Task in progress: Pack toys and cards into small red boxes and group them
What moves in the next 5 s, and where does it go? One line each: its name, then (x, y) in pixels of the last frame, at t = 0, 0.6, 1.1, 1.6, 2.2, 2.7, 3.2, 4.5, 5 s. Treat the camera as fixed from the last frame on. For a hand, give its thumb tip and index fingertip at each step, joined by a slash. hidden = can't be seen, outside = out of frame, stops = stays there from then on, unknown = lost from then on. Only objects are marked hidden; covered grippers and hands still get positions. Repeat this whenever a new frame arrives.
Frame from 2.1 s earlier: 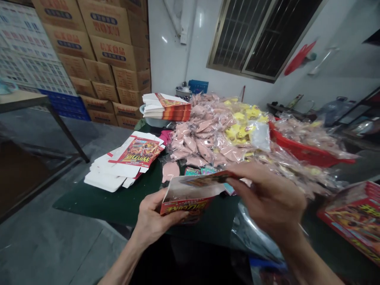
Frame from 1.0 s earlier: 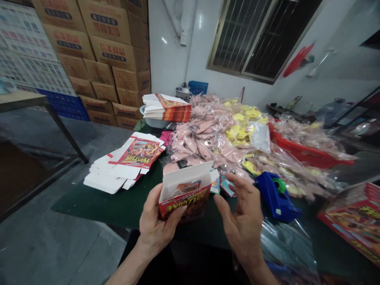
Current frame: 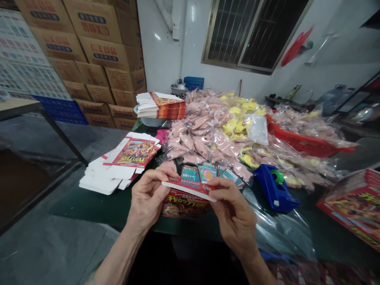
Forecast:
small red printed box: (185, 199) (184, 202) (185, 200) (187, 203) hidden hidden (184, 191) (188, 197) (270, 202)
left hand: (169, 185)/(167, 183) (174, 186)/(177, 183) (181, 204)/(177, 192) (186, 202)/(180, 187) unknown
right hand: (214, 199)/(211, 195) (208, 195)/(204, 193) (205, 209)/(199, 193) (202, 209)/(212, 189) (292, 181)/(291, 183) (293, 185)/(290, 185) (289, 197)/(289, 196) (192, 194)/(214, 172) (209, 212)/(211, 191)

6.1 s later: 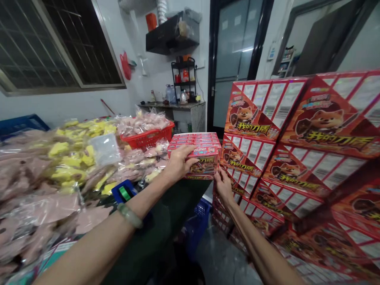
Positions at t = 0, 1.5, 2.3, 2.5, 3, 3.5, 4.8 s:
left hand: (195, 158)/(196, 147) outside unknown
right hand: (216, 172)/(216, 166) (76, 280)/(85, 271) unknown

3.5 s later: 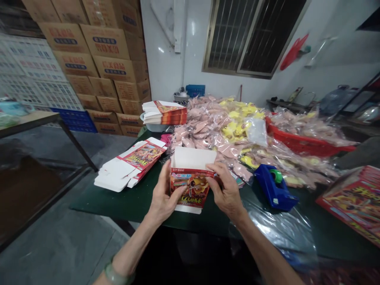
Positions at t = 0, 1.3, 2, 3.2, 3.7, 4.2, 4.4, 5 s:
small red printed box: (191, 185) (202, 178) (202, 180) (198, 181) (204, 180) (196, 183) (195, 187) (187, 189)
left hand: (184, 184)/(172, 163) (189, 179)/(195, 173) (186, 193)/(197, 178) (193, 186)/(185, 173) (192, 184)/(183, 171) (192, 185)/(183, 170) (192, 186)/(183, 170) (191, 187)/(189, 171)
right hand: (209, 176)/(207, 165) (217, 177)/(212, 174) (218, 185)/(212, 176) unknown

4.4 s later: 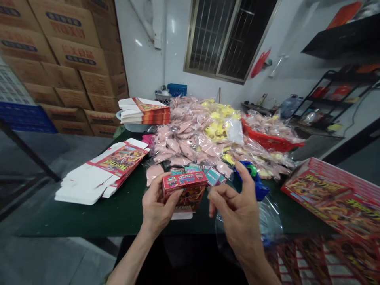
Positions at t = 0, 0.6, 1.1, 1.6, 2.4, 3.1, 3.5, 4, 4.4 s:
small red printed box: (185, 192) (183, 193) (183, 187) (186, 187) (180, 194) (200, 198) (198, 204) (198, 209) (198, 201)
white toy in clear bag: hidden hidden hidden hidden (221, 166) (256, 157) (251, 150) (200, 173) (205, 172)
left hand: (179, 190)/(170, 174) (178, 191)/(176, 174) (175, 182)/(178, 169) (161, 191)/(143, 166) (179, 197)/(171, 196) (199, 197)/(194, 190) (201, 200)/(197, 190) (200, 203)/(196, 193) (199, 199)/(194, 192)
right hand: (214, 190)/(227, 169) (188, 181)/(204, 173) (182, 199)/(192, 187) (213, 181)/(224, 166) (223, 175)/(222, 167) (275, 141)/(270, 143) (271, 131)/(264, 137) (213, 167)/(218, 171) (220, 176)/(228, 183)

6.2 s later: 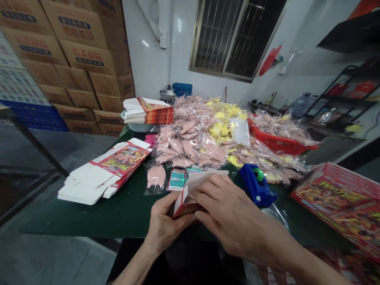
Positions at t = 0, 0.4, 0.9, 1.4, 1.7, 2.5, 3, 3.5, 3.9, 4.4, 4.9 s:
small red printed box: (190, 203) (161, 196) (147, 200) (147, 200) (147, 200) (147, 201) (149, 201) (175, 207) (168, 207) (176, 195) (176, 202)
small printed cards: hidden (214, 177) (214, 176) (215, 176) (205, 175) (198, 174) (207, 170) (186, 185) (183, 183) (180, 182) (182, 189)
left hand: (196, 212)/(190, 201) (162, 199)/(156, 197) (149, 205)/(142, 201) (150, 204)/(143, 200) (148, 205)/(142, 200) (149, 208)/(142, 205) (150, 206)/(145, 199) (173, 217)/(171, 205) (175, 217)/(170, 200) (168, 203)/(162, 188) (160, 187)/(150, 170)
right hand: (197, 209)/(193, 205) (220, 186)/(212, 181) (218, 182)/(218, 188) (219, 180)/(215, 180) (205, 179)/(203, 177) (198, 180)/(201, 186) (214, 169)/(208, 160) (207, 183)/(194, 180) (158, 225)/(158, 192) (201, 189)/(209, 174) (199, 195)/(196, 191)

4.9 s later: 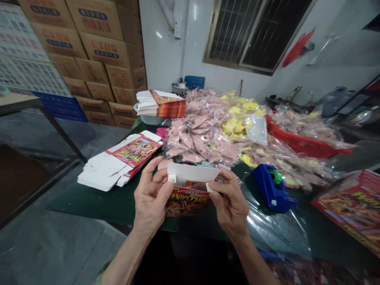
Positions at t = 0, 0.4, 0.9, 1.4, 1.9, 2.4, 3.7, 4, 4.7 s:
left hand: (172, 181)/(162, 162) (166, 191)/(168, 189) (179, 183)/(177, 178) (177, 191)/(179, 189) (172, 203)/(181, 195) (174, 199)/(183, 196) (189, 193)/(175, 177) unknown
right hand: (212, 192)/(209, 189) (212, 195)/(206, 188) (208, 187)/(203, 184) (209, 200)/(201, 188) (205, 213)/(202, 196) (207, 210)/(200, 201) (291, 188)/(291, 193) (291, 184)/(288, 184) (287, 202)/(287, 204)

